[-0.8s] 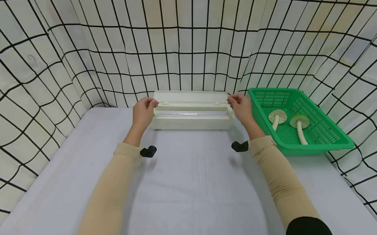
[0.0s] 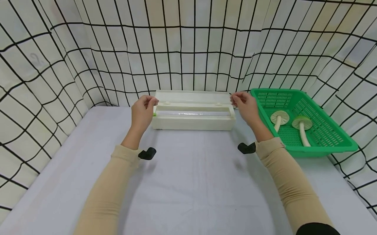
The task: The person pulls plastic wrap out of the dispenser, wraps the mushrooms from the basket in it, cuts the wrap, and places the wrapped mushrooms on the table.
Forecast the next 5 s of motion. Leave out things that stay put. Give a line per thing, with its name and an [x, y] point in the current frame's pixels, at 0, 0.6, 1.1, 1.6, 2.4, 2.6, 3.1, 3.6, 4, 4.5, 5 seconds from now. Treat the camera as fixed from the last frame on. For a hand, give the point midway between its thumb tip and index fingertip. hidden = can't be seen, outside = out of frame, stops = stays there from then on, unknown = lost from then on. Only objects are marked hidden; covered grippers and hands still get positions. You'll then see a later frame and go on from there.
left hand: [149, 99] [147, 99] [147, 97] [146, 96] [145, 100] [145, 100] [143, 101] [144, 101] [142, 102] [140, 107] [140, 111]
right hand: [225, 96] [227, 95] [228, 94] [229, 94] [231, 93] [232, 94] [233, 95] [235, 94] [236, 94] [238, 97] [240, 101]

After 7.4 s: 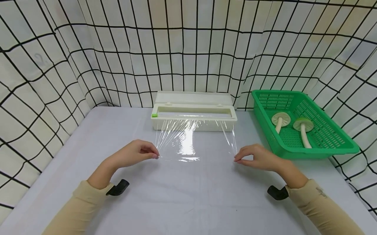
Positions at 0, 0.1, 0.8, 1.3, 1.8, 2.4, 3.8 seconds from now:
right hand: [229, 162] [229, 162] [226, 168] [227, 167] [236, 166] [255, 125] unknown

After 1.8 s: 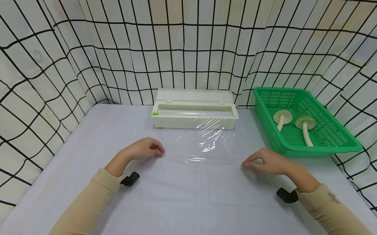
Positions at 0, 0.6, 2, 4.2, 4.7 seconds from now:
green-capped mushroom with long white stem: [305, 129] [305, 129] hidden hidden [294, 109]
right hand: [236, 164] [256, 124] unknown

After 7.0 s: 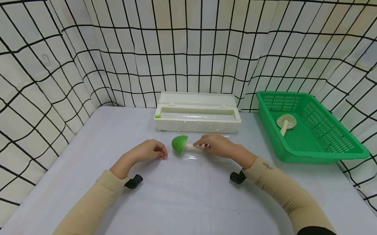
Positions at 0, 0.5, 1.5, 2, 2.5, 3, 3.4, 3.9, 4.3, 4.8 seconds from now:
green-capped mushroom with long white stem: [188, 146] [189, 147] [191, 148] [191, 148] [193, 139] [192, 138] [192, 137] stops
left hand: [157, 155] [157, 156] [158, 160] [158, 153] [156, 140] [159, 134] [158, 130] [165, 130] [168, 130] [172, 132]
right hand: [191, 148] [196, 149] [224, 165] [227, 162] [228, 154] [226, 143] [225, 139] [221, 137] [218, 139] [205, 140]

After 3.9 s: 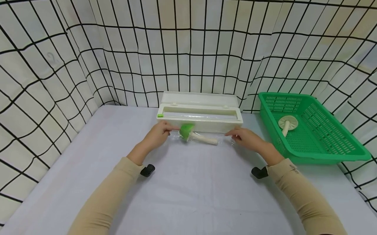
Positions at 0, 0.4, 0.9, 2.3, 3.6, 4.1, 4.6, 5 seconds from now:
clear plastic wrap sheet: [201, 134] [201, 133] [200, 133] [199, 123] [202, 118] [203, 117] [204, 112] [205, 111]
green-capped mushroom with long white stem: [195, 136] [195, 136] [196, 135] [194, 128] [194, 120] [196, 115] [197, 109] [198, 107]
left hand: [167, 129] [170, 130] [174, 131] [177, 129] [179, 117] [178, 115] [178, 110] [179, 108]
right hand: [222, 137] [220, 140] [207, 140] [203, 129] [208, 119] [209, 114] [209, 107] [211, 105]

